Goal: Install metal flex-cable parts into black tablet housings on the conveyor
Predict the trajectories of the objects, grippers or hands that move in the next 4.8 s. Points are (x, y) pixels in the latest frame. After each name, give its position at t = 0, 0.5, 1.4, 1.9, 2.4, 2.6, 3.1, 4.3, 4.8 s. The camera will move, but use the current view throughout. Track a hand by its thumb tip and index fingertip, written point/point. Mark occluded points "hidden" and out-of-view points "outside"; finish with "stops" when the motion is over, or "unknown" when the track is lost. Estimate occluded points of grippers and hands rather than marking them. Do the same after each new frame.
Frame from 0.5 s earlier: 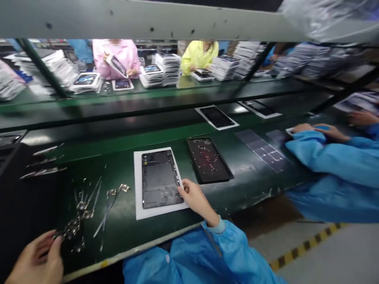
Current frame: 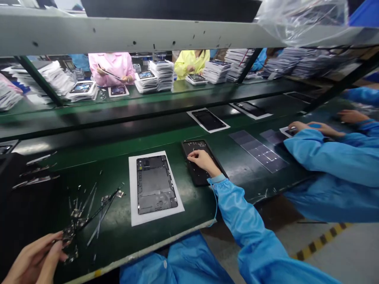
flex cable with small metal board: hidden (110, 215) (152, 200) (150, 202) (152, 204) (151, 205) (153, 207) (145, 195) (143, 168)
right hand: (189, 157)/(188, 157) (187, 158)/(188, 159) (185, 149)/(186, 150) (157, 183)/(158, 186) (156, 184)/(158, 188) (156, 185)/(158, 189) (157, 187)/(158, 192) (164, 182)/(159, 180) (167, 201)/(166, 206)

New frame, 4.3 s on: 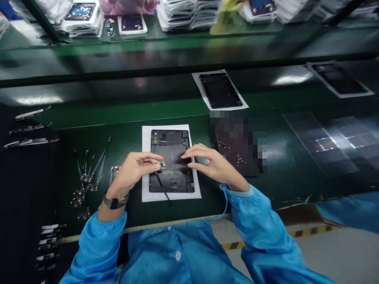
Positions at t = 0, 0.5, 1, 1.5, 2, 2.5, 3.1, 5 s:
black tablet housing on white sheet: (171, 161) (171, 161) (171, 161) (171, 161) (171, 161) (171, 161) (171, 161) (167, 151)
flex cable with small metal board: (160, 179) (154, 153) (175, 163) (183, 164) (183, 162) (185, 163) (185, 165) (128, 102)
left hand: (163, 167)/(162, 159) (150, 155)/(145, 150) (174, 173)/(167, 168) (178, 178)/(175, 175) (178, 178)/(175, 175) (178, 178)/(176, 178) (180, 184)/(178, 181) (157, 117)/(154, 115)
right hand: (185, 167)/(179, 163) (184, 187)/(181, 190) (179, 180)/(179, 182) (181, 178)/(181, 181) (181, 178)/(180, 180) (181, 178)/(180, 181) (180, 181)/(181, 184) unknown

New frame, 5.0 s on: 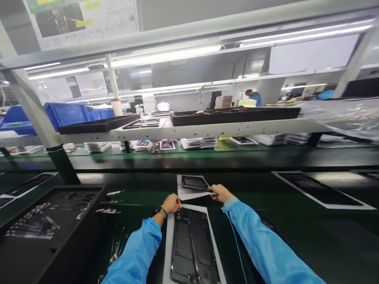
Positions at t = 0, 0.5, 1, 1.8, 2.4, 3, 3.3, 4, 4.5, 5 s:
black tablet housing on white sheet: (192, 246) (172, 189) (167, 186) (164, 200) stops
flex cable with small metal board: hidden hidden hidden (131, 252) (145, 235) outside outside outside outside outside
left hand: (183, 205)/(180, 203) (170, 171)/(168, 169) (166, 175)/(166, 174) (129, 258)/(133, 255) (145, 248)/(138, 242) outside outside outside outside outside

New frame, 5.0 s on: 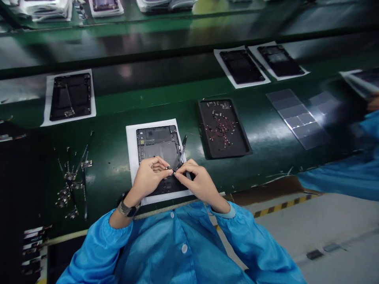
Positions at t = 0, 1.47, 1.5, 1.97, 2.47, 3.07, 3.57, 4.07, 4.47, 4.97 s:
black tablet housing on white sheet: (160, 158) (162, 161) (162, 162) (131, 103) (116, 97) (62, 76) stops
flex cable with small metal board: (181, 156) (111, 90) stops
flex cable with small metal board: hidden hidden hidden hidden hidden hidden (66, 182) (38, 195) (152, 181) (149, 176)
left hand: (175, 173)/(168, 168) (147, 134)/(147, 129) (146, 132)/(146, 128) (126, 69)/(121, 73) unknown
right hand: (176, 172)/(176, 178) (179, 168)/(173, 162) (181, 167)/(175, 163) (198, 160)/(192, 162) (200, 157)/(193, 160) (205, 127)/(208, 129) (216, 118)/(218, 124) (171, 128)/(170, 119) (157, 142)/(158, 142) (155, 151)/(155, 153)

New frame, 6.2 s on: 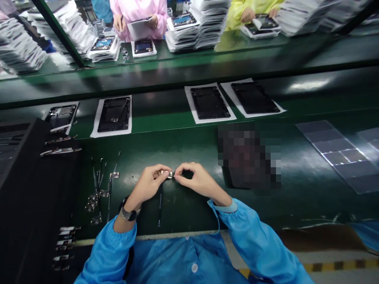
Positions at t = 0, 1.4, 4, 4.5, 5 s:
black tablet housing on white sheet: (210, 103) (210, 103) hidden (170, 134) (183, 184)
flex cable with small metal board: (162, 193) (162, 198) (137, 187) stops
left hand: (170, 172)/(173, 173) (170, 177)/(172, 178) (23, 245)/(14, 233) (93, 193)/(94, 187) (91, 233)/(95, 222)

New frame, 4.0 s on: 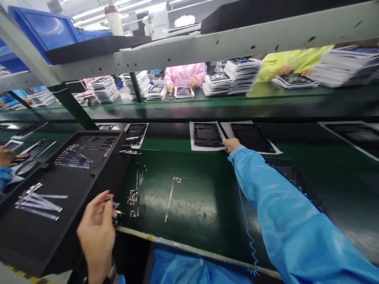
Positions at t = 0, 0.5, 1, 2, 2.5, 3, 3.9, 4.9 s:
black tablet housing on white sheet: hidden (210, 155) (217, 203) stops
flex cable with small metal board: hidden hidden (134, 216) (156, 201) (171, 212) (157, 190) (178, 205) (197, 211)
left hand: (114, 200)/(108, 192) (145, 186)/(144, 182) (132, 221)/(135, 214) (162, 177)/(157, 175) (181, 191)/(183, 188) (168, 181)/(165, 175) (185, 188)/(183, 187) (204, 196)/(200, 195)

